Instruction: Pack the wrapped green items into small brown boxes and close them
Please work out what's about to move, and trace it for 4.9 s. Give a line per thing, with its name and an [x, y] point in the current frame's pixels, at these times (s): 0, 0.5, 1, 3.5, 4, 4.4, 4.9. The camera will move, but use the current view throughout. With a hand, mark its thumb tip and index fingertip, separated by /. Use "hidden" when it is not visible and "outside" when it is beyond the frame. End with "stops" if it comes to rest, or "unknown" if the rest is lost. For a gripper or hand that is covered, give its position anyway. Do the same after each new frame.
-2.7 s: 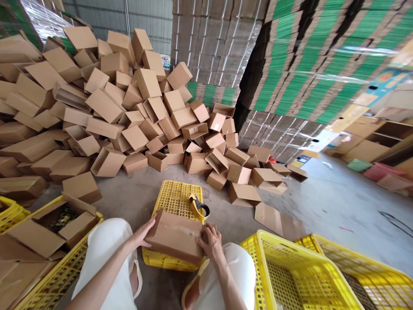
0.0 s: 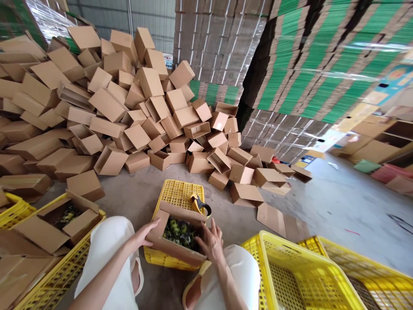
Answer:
left hand: [159, 236]/[161, 219] [159, 225]/[160, 218] [158, 219]/[161, 216] unknown
right hand: [200, 238]/[203, 223] [197, 237]/[193, 233] [201, 253]/[197, 239] [193, 232]/[193, 220] [186, 266]/[189, 230] [185, 245]/[192, 223] [190, 242]/[199, 231]

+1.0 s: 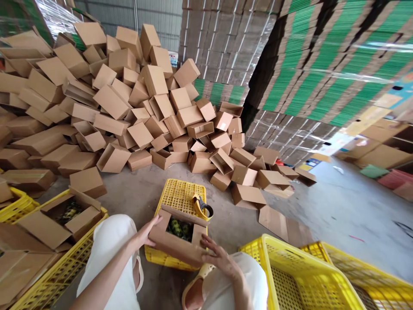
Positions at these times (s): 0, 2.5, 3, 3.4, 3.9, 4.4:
right hand: [203, 256]/[199, 241] [195, 234]/[195, 221] [187, 268]/[191, 231] [187, 246]/[194, 224] [192, 244]/[201, 232] [193, 252]/[187, 250]

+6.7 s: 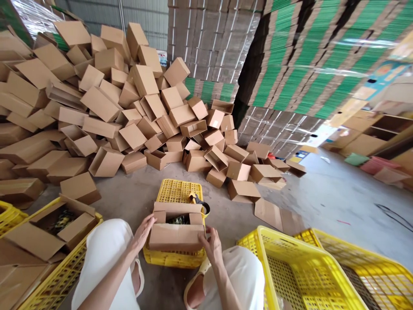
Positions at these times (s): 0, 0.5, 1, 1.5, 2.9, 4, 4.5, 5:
left hand: [152, 219]/[156, 216] [157, 226]/[157, 225] [157, 228]/[156, 215] [159, 228]/[154, 215] [159, 234]/[154, 219] [158, 213]/[156, 209] [165, 224]/[156, 212] unknown
right hand: [202, 234]/[203, 228] [199, 226]/[199, 206] [199, 222]/[196, 222] [201, 226]/[200, 231] [212, 240]/[211, 219] [194, 227]/[197, 221] [198, 226]/[197, 222] [205, 226]/[204, 212]

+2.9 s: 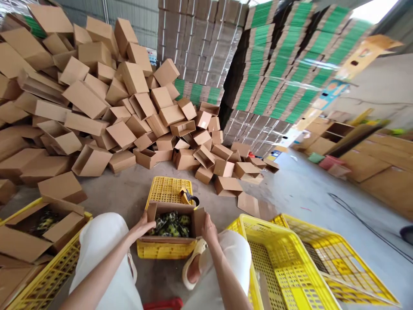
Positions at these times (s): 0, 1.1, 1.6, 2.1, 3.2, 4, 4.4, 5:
left hand: [156, 224]/[150, 213] [154, 206]/[151, 203] [161, 215]/[151, 206] unknown
right hand: [204, 227]/[202, 209] [188, 217]/[189, 211] [191, 215]/[190, 212] [198, 215]/[196, 203] [183, 228]/[188, 204] [195, 217]/[190, 212] [195, 233]/[191, 220] [192, 213]/[193, 207]

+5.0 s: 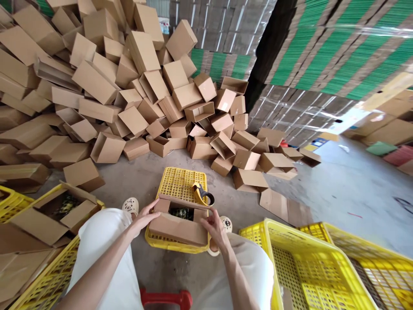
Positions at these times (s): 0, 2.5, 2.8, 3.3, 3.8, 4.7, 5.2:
left hand: [160, 212]/[160, 198] [151, 209]/[154, 205] [146, 211]/[147, 208] [149, 212]/[153, 205] [155, 205]/[159, 203] [165, 220]/[160, 202] unknown
right hand: [203, 220]/[205, 210] [216, 227]/[211, 209] [218, 233]/[208, 212] [208, 248]/[205, 221] [201, 230]/[204, 218] [195, 226]/[196, 216] [219, 221]/[220, 210]

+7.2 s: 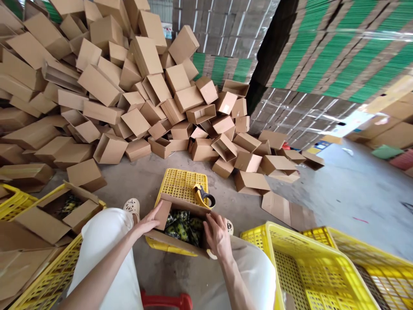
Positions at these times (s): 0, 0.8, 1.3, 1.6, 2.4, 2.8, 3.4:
right hand: [206, 221]/[204, 214] [202, 234]/[201, 227] [204, 224]/[205, 212] [203, 225]/[200, 224] [204, 226]/[203, 222] [203, 225]/[204, 219] [197, 225]/[198, 219]

